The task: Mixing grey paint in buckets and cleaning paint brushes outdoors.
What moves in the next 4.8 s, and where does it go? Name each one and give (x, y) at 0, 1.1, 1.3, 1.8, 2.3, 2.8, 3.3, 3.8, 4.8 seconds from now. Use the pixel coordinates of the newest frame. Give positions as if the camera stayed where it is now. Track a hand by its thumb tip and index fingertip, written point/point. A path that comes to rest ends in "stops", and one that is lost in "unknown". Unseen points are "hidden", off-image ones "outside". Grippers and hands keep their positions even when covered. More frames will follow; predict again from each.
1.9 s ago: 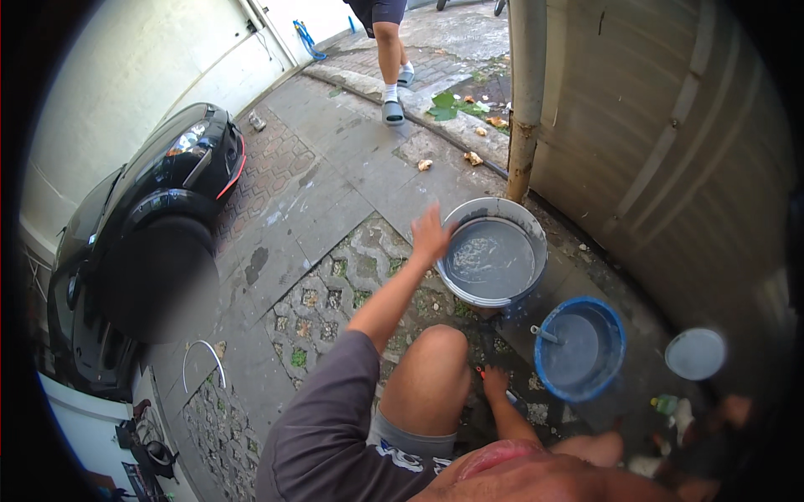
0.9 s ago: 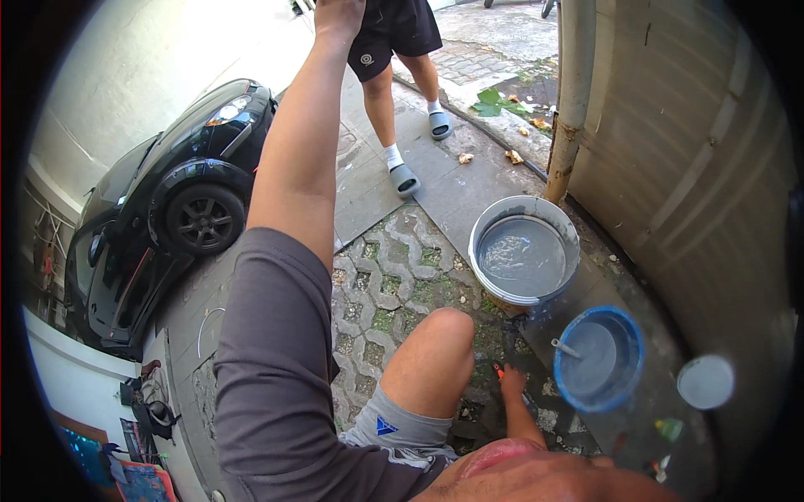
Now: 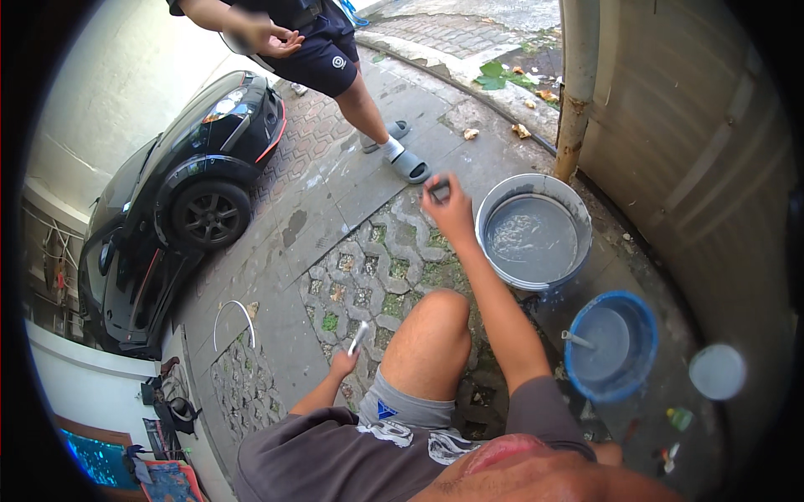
wide paint brush: (358, 338) (371, 333) (378, 318) (401, 213) (607, 271) (612, 317) (615, 314) (613, 316) (586, 279)
white stirring stick: (578, 340) (578, 340) (578, 340) (597, 355) (613, 368) (627, 379) (642, 379) (645, 369) (623, 363)
small dark and red tool: (438, 191) (349, 95) (397, 103) hidden hidden hidden hidden hidden hidden
left hand: (367, 345)/(359, 355) (371, 342)/(365, 352) (376, 331)/(370, 342) (397, 221)/(420, 242) (600, 274)/(597, 317) (601, 319)/(588, 347) (600, 312)/(587, 339) (598, 315)/(584, 341) (577, 282)/(571, 308)
right hand: (436, 196)/(449, 185) (349, 110)/(365, 90) (373, 171)/(390, 139) (561, 347)/(571, 323) (644, 344)/(647, 333) (637, 389)/(646, 383) (648, 383)/(654, 378) (652, 376)/(657, 372) (633, 373)/(636, 369)

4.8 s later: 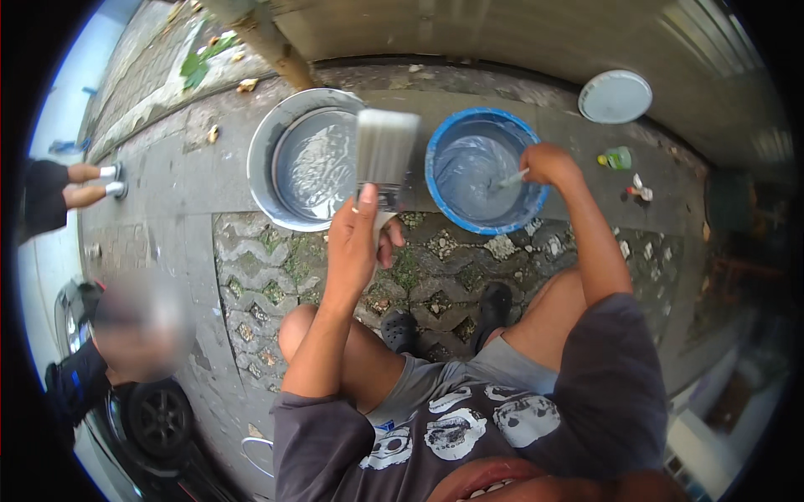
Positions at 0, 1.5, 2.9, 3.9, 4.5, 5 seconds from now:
wide paint brush: (383, 169) (385, 172) (332, 165) (304, 203) (382, 191) (338, 165)
white stirring stick: (513, 178) (503, 170) (558, 178) stops
green-labelled plastic bottle with yellow cap: (616, 158) (616, 158) (616, 158) (630, 174) (609, 123) (600, 112)
left hand: (374, 187)/(401, 207) (400, 199)/(399, 199) (345, 193)/(346, 190) (318, 219)/(317, 210) (421, 200)/(405, 191) (382, 181)/(371, 189)
right hand: (531, 175)/(530, 168) (523, 174)/(520, 164) (640, 149)/(648, 148) (623, 189)/(627, 192) (631, 140)/(629, 145) (629, 121)/(628, 131)

